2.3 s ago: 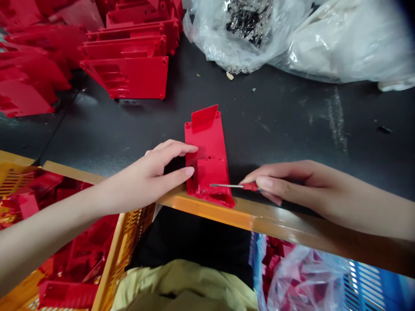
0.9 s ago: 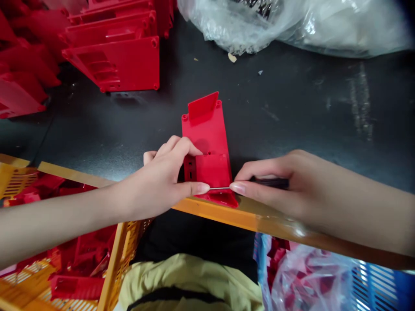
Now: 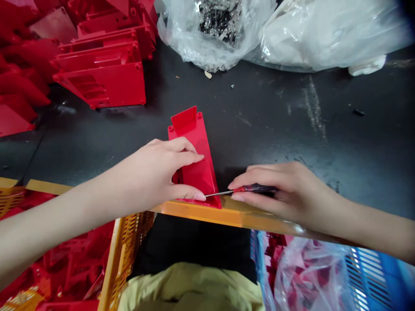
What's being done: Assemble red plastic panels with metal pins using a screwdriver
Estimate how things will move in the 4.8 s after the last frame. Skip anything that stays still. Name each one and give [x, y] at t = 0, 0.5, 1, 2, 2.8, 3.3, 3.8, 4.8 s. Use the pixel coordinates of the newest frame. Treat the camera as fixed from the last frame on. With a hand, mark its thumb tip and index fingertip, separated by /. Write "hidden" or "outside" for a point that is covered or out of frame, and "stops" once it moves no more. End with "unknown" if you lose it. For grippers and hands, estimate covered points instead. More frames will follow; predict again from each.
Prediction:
red plastic panel: [195, 159] [199, 160] [198, 162] [191, 162] outside hidden hidden hidden
screwdriver with purple and red handle: [245, 189] [246, 191] [245, 187] [291, 177] [326, 216] [315, 199] [300, 200] [313, 125]
red plastic panel: [104, 86] [104, 86] [104, 86] [104, 86] [104, 86] [104, 86] [104, 86] [224, 142]
left hand: [204, 197]/[203, 163] [205, 195]/[186, 173] [200, 190]/[192, 165] [203, 209]/[204, 193] outside/[44, 287] [46, 226]/[52, 217] [89, 143]/[95, 143] [231, 122]/[213, 128]
right hand: [235, 196]/[229, 192] [235, 193]/[231, 192] [228, 189]/[236, 203] [286, 164]/[280, 182] [307, 209]/[307, 213] [306, 194]/[298, 191] [300, 199]/[283, 197] [266, 41]/[263, 46]

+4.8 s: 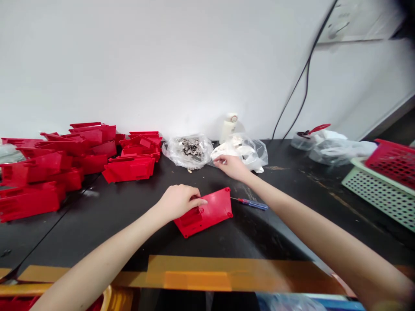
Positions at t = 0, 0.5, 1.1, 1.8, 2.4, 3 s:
red plastic panel: [205, 213] [186, 225] [202, 233] stops
small metal pin: hidden hidden [202, 171] [201, 194] [197, 195] [197, 197]
left hand: [206, 200]/[198, 204] [185, 206]/[195, 213] [181, 181]/[183, 180] [191, 199]/[190, 200] stops
right hand: [214, 164]/[214, 164] [196, 156]/[200, 154] [201, 169]/[200, 168] [202, 195]/[202, 193] [202, 195]/[197, 193] [205, 194]/[203, 198]

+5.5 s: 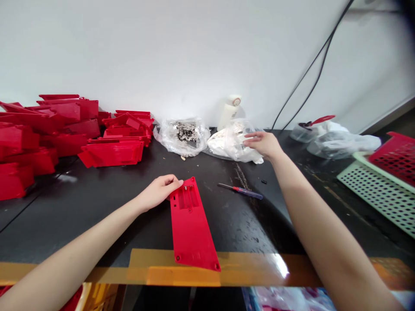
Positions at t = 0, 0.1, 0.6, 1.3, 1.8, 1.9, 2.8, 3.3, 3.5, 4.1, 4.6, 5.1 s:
screwdriver with purple and red handle: [241, 191] [241, 191] [241, 191] [241, 191] [241, 191] [241, 191] [241, 191] [242, 190] [243, 190] [244, 189] [258, 173] [226, 178]
red plastic panel: [192, 225] [191, 225] [192, 227] [192, 228] [192, 228] [192, 228] [192, 226] [191, 222] [191, 222] [188, 214] [185, 212] [215, 230]
small metal pin: [185, 187] [185, 187] [185, 187] [185, 187] [185, 187] [185, 187] [185, 187] [185, 187] [185, 187] [187, 184] [183, 185] [183, 214]
small metal pin: hidden hidden [184, 187] hidden hidden hidden hidden [179, 188] [179, 188] [182, 185] [178, 187] [183, 222]
left hand: [186, 180]/[176, 190] [185, 177]/[177, 189] [176, 187]/[177, 189] [177, 186]/[179, 188] [177, 187]/[177, 189] [177, 186]/[176, 189] [177, 184]/[176, 188] [179, 183]/[175, 186] [180, 184]/[175, 187] [186, 180]/[176, 184] [180, 179]/[179, 183] [185, 228]/[172, 230]
right hand: [245, 143]/[245, 139] [246, 136]/[248, 131] [184, 183]/[184, 181] [182, 183]/[182, 186] [179, 188]/[177, 190] [180, 187]/[177, 190] [181, 184]/[182, 187] [191, 174]/[182, 174] [199, 168]/[195, 171] [245, 192]/[247, 190] [253, 168]/[251, 169] [223, 138]/[220, 161]

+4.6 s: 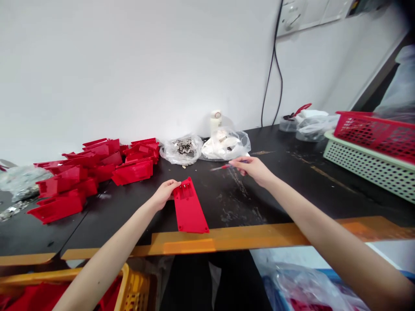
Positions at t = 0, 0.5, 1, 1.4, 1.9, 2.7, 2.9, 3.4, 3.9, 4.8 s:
screwdriver with purple and red handle: [231, 165] [183, 167] [174, 188] [180, 193] [183, 194] [181, 197] [182, 195] [182, 195] [184, 192] [185, 199]
red plastic panel: [189, 206] [206, 210] [202, 220] [203, 219] [204, 219] [204, 217] [204, 217] [203, 214] stops
small metal pin: [184, 186] [183, 203] hidden hidden hidden hidden hidden hidden hidden hidden
small metal pin: [181, 187] [183, 208] [185, 218] hidden hidden hidden hidden hidden hidden hidden
left hand: [181, 181]/[182, 185] [183, 210]/[177, 216] [182, 219]/[180, 229] [182, 221]/[181, 233] [182, 221]/[183, 229] [182, 223]/[182, 233] [182, 222]/[182, 229] [185, 223]/[184, 234] [181, 219]/[183, 235] [181, 221]/[182, 235]
right hand: [228, 162]/[232, 164] [188, 147]/[193, 160] [163, 194]/[180, 201] [166, 197]/[180, 204] [166, 198]/[181, 205] [165, 203]/[183, 203] [168, 201]/[187, 202] [172, 205]/[187, 202] [171, 194]/[186, 203] [168, 205]/[181, 209]

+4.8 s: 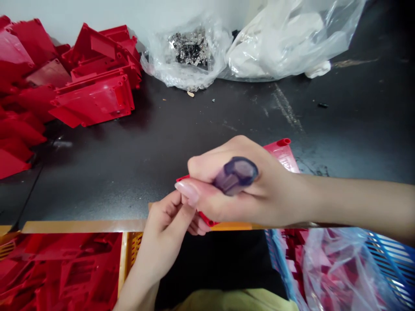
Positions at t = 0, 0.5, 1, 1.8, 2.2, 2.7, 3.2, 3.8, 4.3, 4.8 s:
screwdriver with purple and red handle: [228, 181] [233, 211] [228, 172] [235, 188] [228, 164] [227, 179] [234, 138] [229, 156] [228, 141] [232, 134]
right hand: [173, 202]/[218, 210] [183, 206]/[220, 225] [177, 187]/[220, 207] [179, 205]/[217, 214] [180, 179]/[216, 202] [175, 196]/[219, 207] [179, 146]/[227, 178] [177, 172]/[234, 185] [183, 149]/[215, 176] [178, 143]/[229, 166]

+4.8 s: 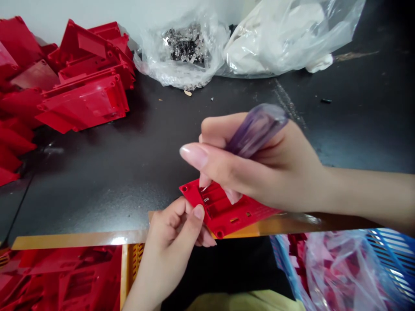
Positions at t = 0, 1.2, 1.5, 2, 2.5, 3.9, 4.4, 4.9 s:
screwdriver with purple and red handle: [243, 143] hidden [257, 171] [263, 159] [258, 174] [240, 184] [245, 147] [231, 139]
left hand: [202, 204]/[208, 232] [201, 204]/[206, 227] [200, 202]/[208, 227] [204, 203]/[207, 227] [200, 202]/[209, 228] [200, 204]/[205, 227] stops
right hand: [178, 155]/[240, 179] [196, 126]/[255, 187] [204, 202]/[236, 220] [199, 187]/[256, 208] [203, 204]/[244, 222] [184, 209]/[239, 218] [173, 152]/[237, 188] [174, 152]/[226, 180]

